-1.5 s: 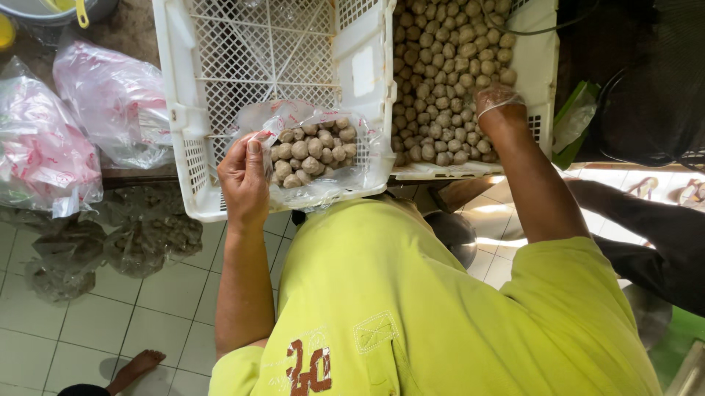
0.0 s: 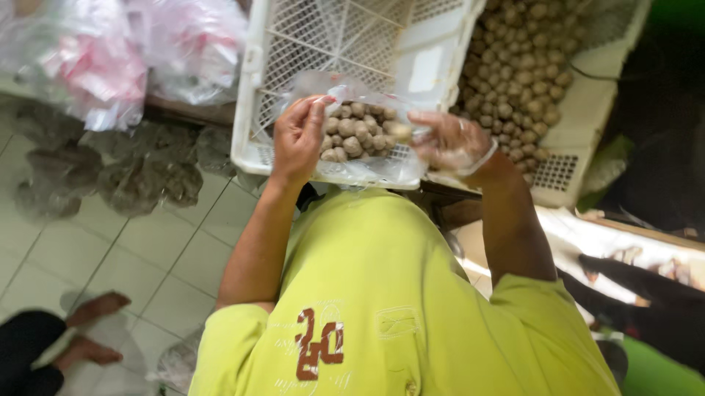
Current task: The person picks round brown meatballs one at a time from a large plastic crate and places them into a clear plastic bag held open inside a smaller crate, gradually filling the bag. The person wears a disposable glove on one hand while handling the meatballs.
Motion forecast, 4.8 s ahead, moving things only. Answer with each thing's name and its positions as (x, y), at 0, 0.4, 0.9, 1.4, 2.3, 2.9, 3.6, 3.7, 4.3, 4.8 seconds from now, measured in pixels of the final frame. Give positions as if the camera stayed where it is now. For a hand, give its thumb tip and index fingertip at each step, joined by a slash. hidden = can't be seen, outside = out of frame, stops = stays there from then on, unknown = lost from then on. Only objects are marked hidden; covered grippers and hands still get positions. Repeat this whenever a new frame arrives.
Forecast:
round brown meatball: hidden hidden hidden hidden hidden hidden (446, 136) (400, 140) hidden hidden
left hand: (320, 104)/(331, 101) (321, 114)/(333, 109) (313, 112)/(324, 105) (303, 102)/(315, 99) (300, 107)/(312, 104) (314, 108)/(326, 104) (313, 110)/(325, 105) (310, 109)/(323, 105) (304, 107)/(318, 102) (301, 109)/(314, 104)
right hand: (431, 152)/(424, 122) (562, 124)/(570, 118) (515, 140)/(518, 117) (479, 133)/(472, 121) (459, 124)/(458, 117) (455, 110)/(452, 95) (440, 149)/(439, 124) (435, 137)/(430, 112) (475, 117)/(470, 108) (506, 108)/(510, 99)

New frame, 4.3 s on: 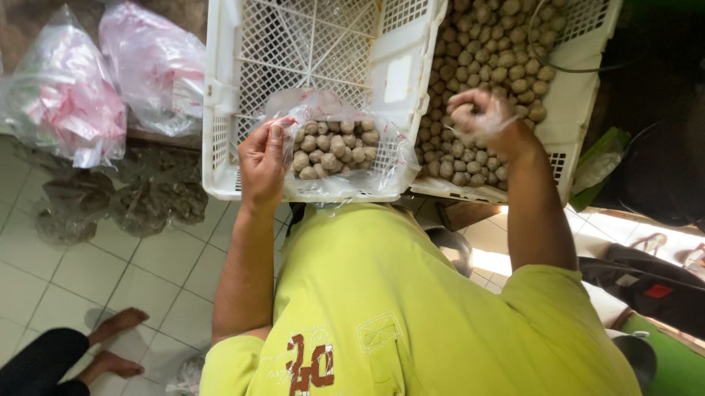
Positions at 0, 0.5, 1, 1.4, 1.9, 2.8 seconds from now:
right hand: (454, 119)/(449, 110) (492, 105)/(495, 96) (451, 106)/(440, 95) (477, 95)/(480, 86) (484, 57)/(489, 44) (479, 69)/(479, 61)

